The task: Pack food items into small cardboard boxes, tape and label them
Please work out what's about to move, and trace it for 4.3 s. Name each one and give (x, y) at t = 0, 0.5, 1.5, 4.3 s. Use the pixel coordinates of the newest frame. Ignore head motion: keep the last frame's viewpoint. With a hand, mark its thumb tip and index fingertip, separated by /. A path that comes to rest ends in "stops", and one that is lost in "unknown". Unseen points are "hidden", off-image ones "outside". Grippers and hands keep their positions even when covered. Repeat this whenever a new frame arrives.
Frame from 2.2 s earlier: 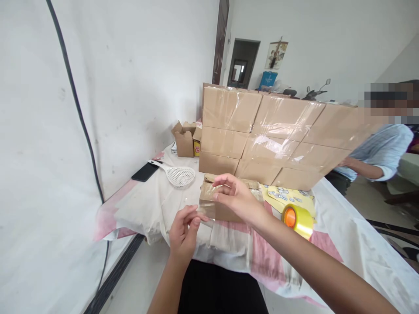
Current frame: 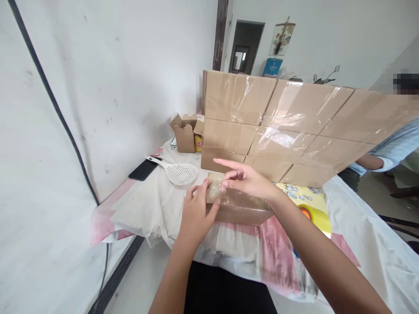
small taped cardboard box with label: (241, 202) (235, 200) (234, 199) (357, 175)
left hand: (217, 199)/(210, 178) (215, 202)/(214, 185) (209, 209)/(209, 198) (221, 222)/(219, 212)
right hand: (222, 184)/(212, 160) (219, 179)/(212, 165) (257, 209)/(259, 180) (339, 196)/(356, 195)

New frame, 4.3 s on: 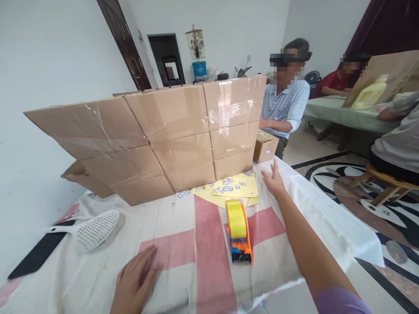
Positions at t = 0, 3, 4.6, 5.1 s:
small cardboard box with flaps: (90, 179) hidden hidden (144, 264)
green and white drink carton: hidden outside (150, 259) (137, 265)
left hand: (154, 264)/(155, 250) outside/(4, 258) (142, 271)/(149, 252) (69, 312)/(74, 275)

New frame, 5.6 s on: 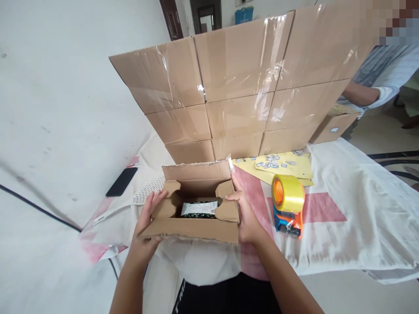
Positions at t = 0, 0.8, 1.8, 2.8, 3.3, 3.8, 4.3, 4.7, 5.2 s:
orange and blue tape dispenser with yellow roll: (288, 203) (288, 203) (288, 203) hidden (274, 230) (274, 226) (275, 234) (281, 255) outside
right hand: (219, 229)/(226, 202) (233, 227)/(236, 186) (282, 215)/(297, 203) unknown

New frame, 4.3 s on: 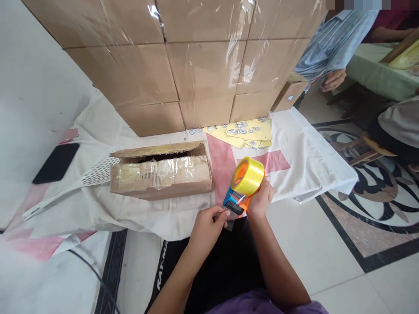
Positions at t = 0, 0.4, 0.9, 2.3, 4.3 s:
orange and blue tape dispenser with yellow roll: (244, 185) (249, 199) (263, 239) (281, 214) (254, 158)
strip of clear tape: hidden hidden (237, 270) (195, 265) hidden
left hand: (228, 212)/(226, 224) (233, 228)/(229, 240) (234, 260)/(233, 265) (192, 259)/(197, 259) (165, 225)/(175, 237)
right hand: (266, 177)/(256, 190) (275, 182)/(264, 193) (288, 208)/(283, 222) (307, 187)/(282, 188) (160, 195)/(144, 212)

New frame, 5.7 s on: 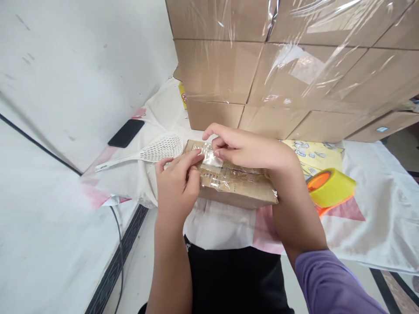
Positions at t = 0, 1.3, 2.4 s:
small cardboard box with flaps: (229, 177) (224, 176) (217, 174)
left hand: (191, 167)/(204, 154) (201, 175)/(215, 166) (182, 160)/(179, 147)
right hand: (218, 153)/(204, 145) (222, 151)/(214, 147) (307, 156)/(300, 153)

